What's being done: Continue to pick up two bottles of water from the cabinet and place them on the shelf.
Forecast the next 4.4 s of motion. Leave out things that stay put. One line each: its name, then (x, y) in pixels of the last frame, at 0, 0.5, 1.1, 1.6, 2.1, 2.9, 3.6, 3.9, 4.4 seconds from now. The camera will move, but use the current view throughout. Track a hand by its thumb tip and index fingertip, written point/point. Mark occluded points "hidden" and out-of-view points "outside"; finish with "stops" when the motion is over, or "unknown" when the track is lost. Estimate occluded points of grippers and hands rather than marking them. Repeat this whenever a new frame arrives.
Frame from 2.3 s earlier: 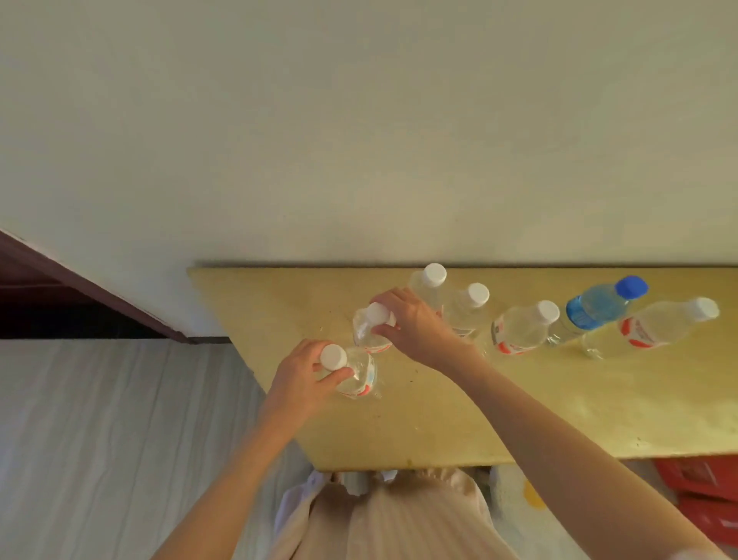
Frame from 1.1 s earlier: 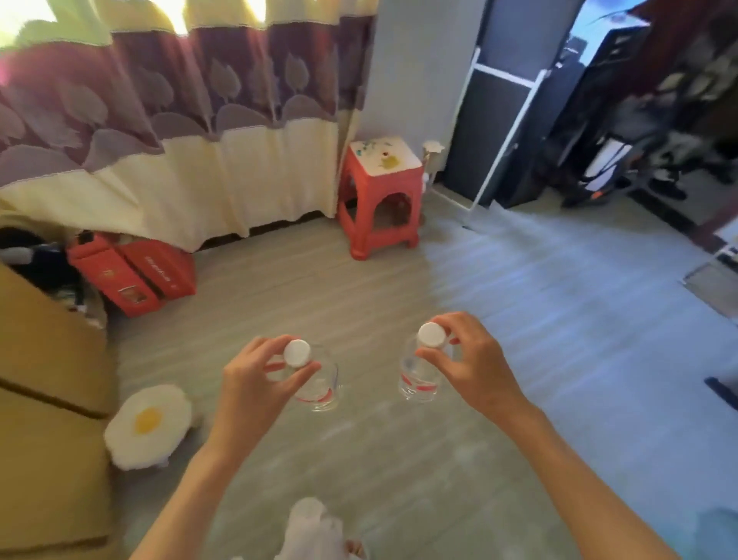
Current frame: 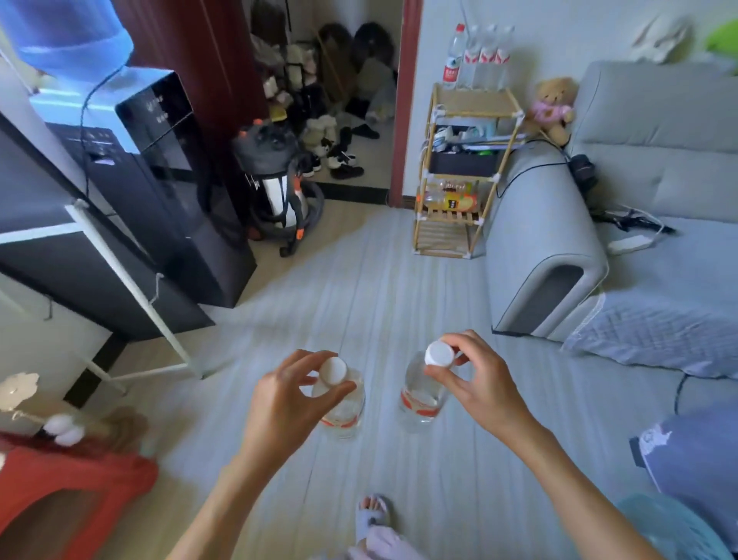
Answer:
clear water bottle with white cap and red label: (340, 402) (414, 184) (476, 86) (484, 34) (463, 38) stops
clear water bottle with white cap and red label: (426, 389) (455, 201) (512, 89) (515, 35) (492, 42) (481, 45) (476, 46) stops
left hand: (360, 387)/(342, 361) (425, 165)/(419, 164) (481, 76)/(479, 66) (487, 21)/(480, 16) (468, 28)/(462, 24) stops
right hand: (424, 366)/(432, 351) (458, 176)/(462, 176) (516, 72)/(520, 73) (516, 19)/(522, 19) (493, 30)/(496, 27) (482, 34)/(481, 31) (476, 35)/(476, 30) stops

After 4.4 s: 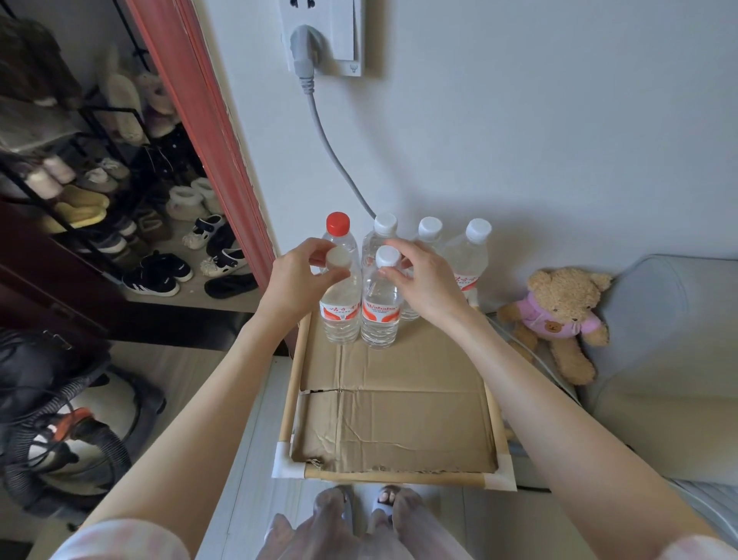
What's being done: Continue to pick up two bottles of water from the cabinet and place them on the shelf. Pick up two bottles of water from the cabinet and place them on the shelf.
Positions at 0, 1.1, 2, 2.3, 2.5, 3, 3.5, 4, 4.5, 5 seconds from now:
clear water bottle with white cap and red label: (382, 300) (390, 326) (387, 318) (378, 314) (378, 312) (378, 311) (387, 315) (387, 315) hidden hidden
left hand: (346, 269)/(337, 246) (348, 264)/(338, 246) (348, 264)/(339, 247) (346, 264)/(337, 247) (347, 264)/(338, 246) (342, 265)/(333, 240) (332, 271)/(327, 225) (283, 380)/(247, 326) outside unknown
right hand: (380, 267)/(381, 242) (412, 274)/(386, 255) (396, 273)/(385, 251) (388, 270)/(373, 251) (389, 267)/(373, 249) (383, 272)/(381, 231) (387, 285)/(392, 238) (317, 368)/(308, 305) outside unknown

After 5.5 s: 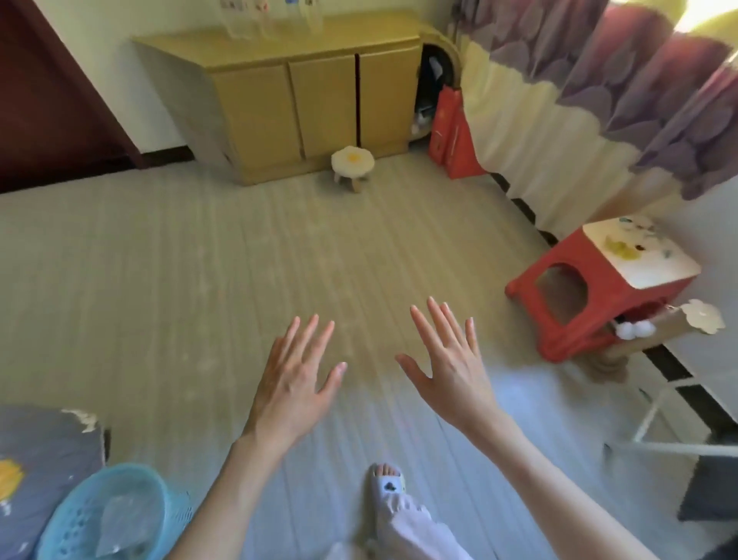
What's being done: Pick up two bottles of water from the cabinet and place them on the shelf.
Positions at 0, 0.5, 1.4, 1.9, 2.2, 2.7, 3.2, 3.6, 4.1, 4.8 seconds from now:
clear water bottle with white cap and red barcode label: hidden (243, 7) (243, 7) (243, 7) (243, 7) (243, 7) (244, 4) outside (309, 15) (364, 134)
clear water bottle with white cap and red label: hidden (264, 6) (264, 6) (264, 6) (264, 6) (264, 6) (269, 3) outside (320, 25) (326, 160)
left hand: (342, 364)/(329, 325) (272, 158)/(261, 162) outside outside outside outside outside outside outside (372, 87)/(382, 78)
right hand: (399, 353)/(412, 311) (316, 143)/(323, 121) (284, 2)/outside outside outside outside outside outside (318, 1)/(331, 3) (329, 133)/(330, 140)

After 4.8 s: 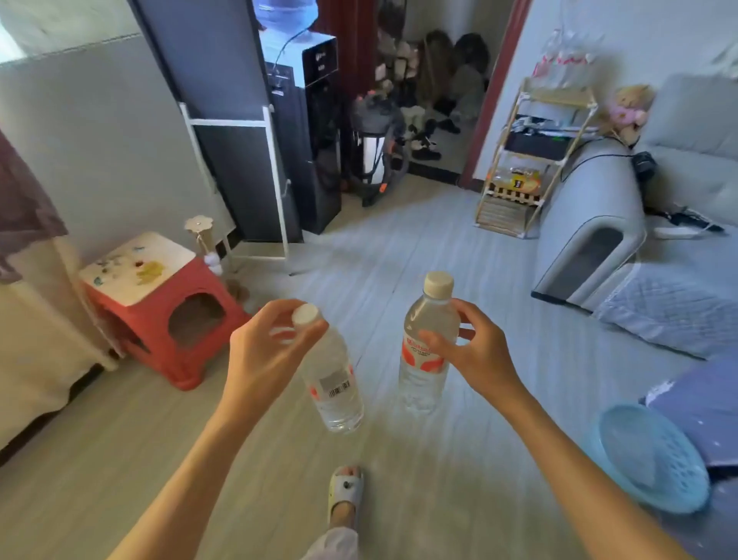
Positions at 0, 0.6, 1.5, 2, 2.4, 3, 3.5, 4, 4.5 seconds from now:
clear water bottle with white cap and red barcode label: (330, 374) (454, 171) (540, 71) (553, 52) (552, 50) (556, 55) (559, 62) stops
clear water bottle with white cap and red label: (427, 345) (521, 172) (578, 64) (597, 40) (589, 39) (587, 49) (589, 41) (592, 36) (592, 35)
left hand: (325, 323)/(313, 306) (470, 130)/(465, 118) (557, 36)/(550, 34) (571, 20)/(563, 22) (569, 20)/(561, 21) (571, 26)/(562, 29) (574, 36)/(568, 35) stops
right hand: (421, 331)/(439, 301) (521, 163)/(536, 154) (577, 64)/(587, 59) (596, 40)/(602, 40) (588, 38)/(592, 42) (588, 55)/(587, 52) (585, 39)/(586, 40) (589, 36)/(599, 38) (586, 36)/(595, 38)

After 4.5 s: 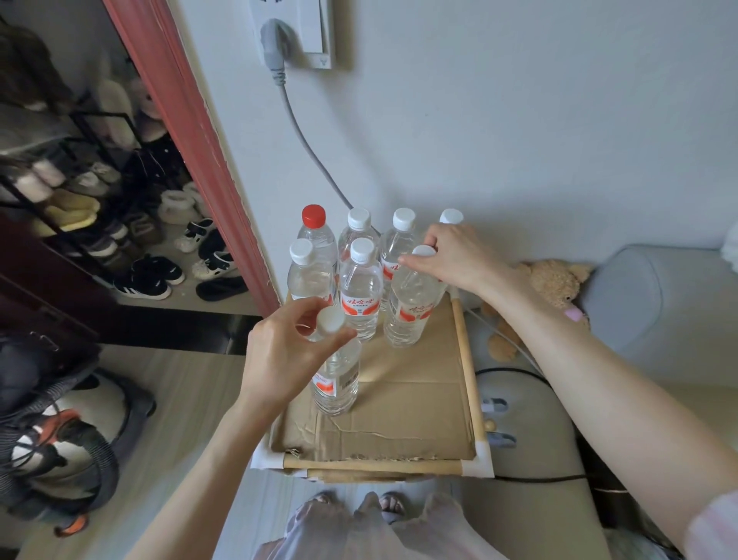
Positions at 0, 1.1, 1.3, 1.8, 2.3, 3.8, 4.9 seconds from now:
clear water bottle with white cap and red barcode label: (334, 366) (338, 363) (356, 360) (434, 343) (453, 313) (448, 304) (448, 295)
left hand: (353, 328)/(331, 307) (358, 327)/(340, 309) (377, 330)/(363, 307) (453, 323)/(453, 290) (337, 273)/(358, 241) (332, 282)/(358, 248) (327, 286)/(357, 249)
right hand: (397, 256)/(430, 252) (396, 262)/(402, 247) (431, 258)/(437, 245) (431, 352)/(438, 301) (458, 321)/(453, 290) (458, 271)/(439, 263) (459, 264)/(443, 249)

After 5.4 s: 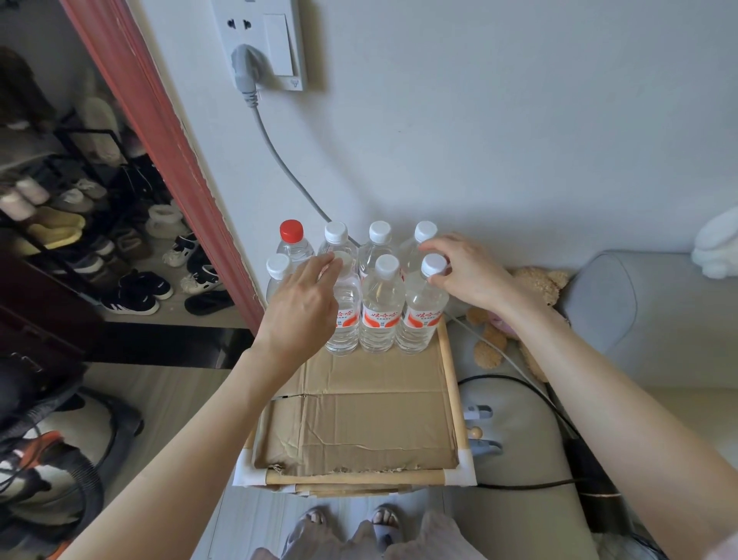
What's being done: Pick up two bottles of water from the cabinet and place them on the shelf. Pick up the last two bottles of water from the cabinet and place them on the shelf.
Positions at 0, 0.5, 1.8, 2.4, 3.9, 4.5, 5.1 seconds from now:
clear water bottle with white cap and red barcode label: (423, 306) (438, 304) hidden hidden hidden hidden hidden
left hand: (318, 293)/(333, 266) (299, 384)/(282, 341) unknown
right hand: (432, 274)/(417, 249) (362, 369)/(356, 319) unknown

